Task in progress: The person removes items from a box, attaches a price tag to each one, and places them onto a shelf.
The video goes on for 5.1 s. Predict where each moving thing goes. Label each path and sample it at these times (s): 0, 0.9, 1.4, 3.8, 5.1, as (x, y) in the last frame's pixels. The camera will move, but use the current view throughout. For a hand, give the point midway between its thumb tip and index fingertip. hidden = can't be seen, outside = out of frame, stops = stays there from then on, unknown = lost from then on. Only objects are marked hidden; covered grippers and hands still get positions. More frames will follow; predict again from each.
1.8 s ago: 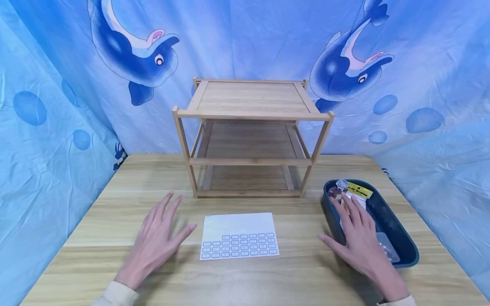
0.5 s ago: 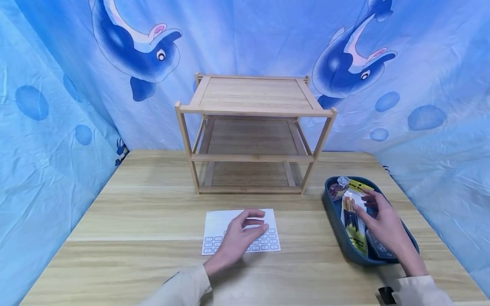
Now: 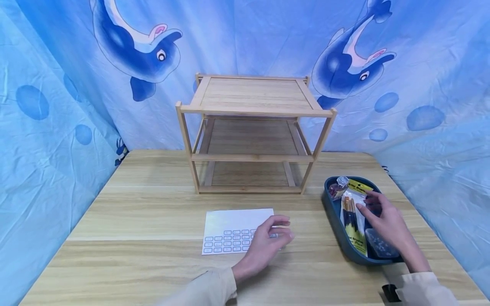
left hand: (288, 229) (317, 240) (331, 242) (351, 247) (350, 246)
right hand: (361, 199) (364, 204) (365, 206) (359, 213) (361, 210)

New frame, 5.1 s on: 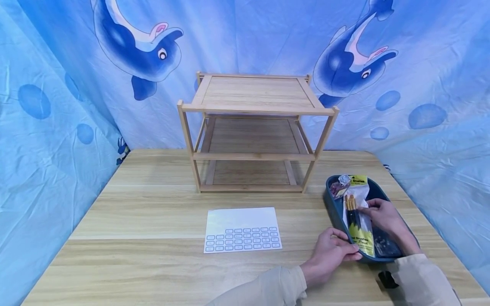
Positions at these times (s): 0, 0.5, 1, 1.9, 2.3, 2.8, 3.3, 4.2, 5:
yellow packet of paintbrushes: (357, 213) (365, 208) (370, 200) (375, 190) (363, 192) (347, 197) (332, 205) (311, 219) (303, 227)
left hand: (352, 244) (352, 245) (352, 244) (351, 245) (342, 244) (312, 234) (276, 217) (224, 202) (210, 207)
right hand: (362, 208) (372, 202) (377, 195) (386, 186) (374, 188) (355, 192) (339, 197) (315, 211) (305, 216)

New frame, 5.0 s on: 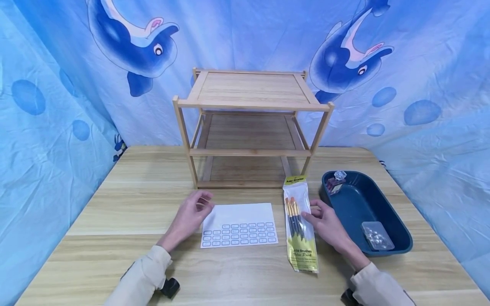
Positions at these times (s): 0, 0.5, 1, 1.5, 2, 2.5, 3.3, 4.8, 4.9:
white sheet of price labels: (239, 225) (239, 225) (239, 225) (239, 225) (239, 225) (239, 225) (239, 225) (242, 215) (242, 215)
right hand: (300, 212) (299, 213) (298, 215) (284, 212) (270, 209) (265, 208) (264, 209) (272, 197) (273, 197)

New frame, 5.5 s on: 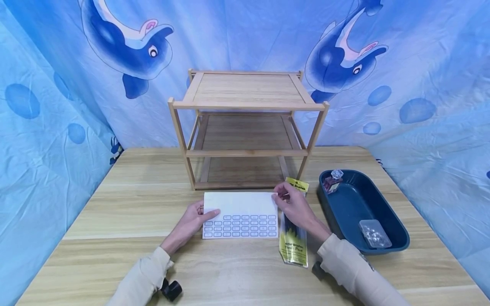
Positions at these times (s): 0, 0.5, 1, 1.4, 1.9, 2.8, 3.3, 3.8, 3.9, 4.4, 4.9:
small blue-bordered price tag: (227, 217) (227, 217) (227, 217) (227, 217) (227, 217) (227, 217) (227, 217) (238, 218) stops
right hand: (270, 196) (260, 200) (238, 219) (231, 220) stops

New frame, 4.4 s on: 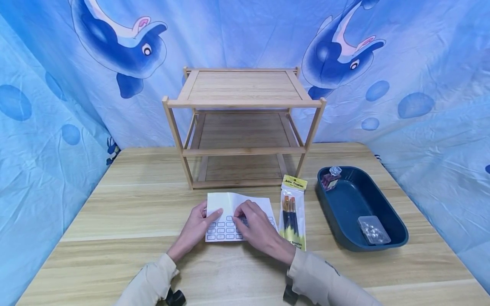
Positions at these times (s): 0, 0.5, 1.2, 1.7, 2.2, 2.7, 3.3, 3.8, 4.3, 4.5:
small blue-bordered price tag: (230, 218) (230, 218) (232, 214) (237, 212) (240, 211) (241, 211) (241, 211) (246, 210) (258, 207) (262, 207)
left hand: (217, 210) (216, 210) (213, 212) (209, 213) (207, 208) (230, 215) (231, 216) (237, 214) (250, 211) (254, 210)
right hand: (230, 221) (229, 221) (232, 217) (238, 215) (240, 215) (242, 214) (241, 214) (247, 214) (259, 211) (263, 211)

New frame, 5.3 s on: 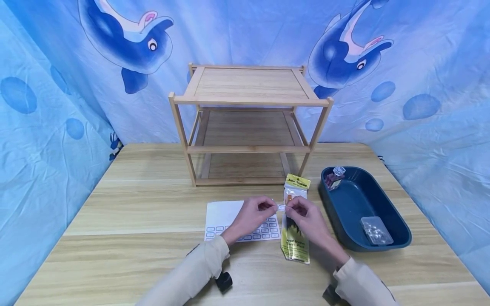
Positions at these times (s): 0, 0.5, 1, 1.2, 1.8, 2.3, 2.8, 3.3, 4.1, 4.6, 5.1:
small blue-bordered price tag: (281, 207) (288, 210) (292, 212) (293, 213) stops
left hand: (274, 210) (280, 213) (285, 216) (286, 216) (285, 219) (284, 220) (284, 221) (284, 223) (283, 221) (283, 211) (283, 204)
right hand: (283, 212) (289, 214) (296, 217) (297, 217) (296, 218) (297, 220) (297, 220) (297, 220) (297, 219) (301, 215) (305, 213)

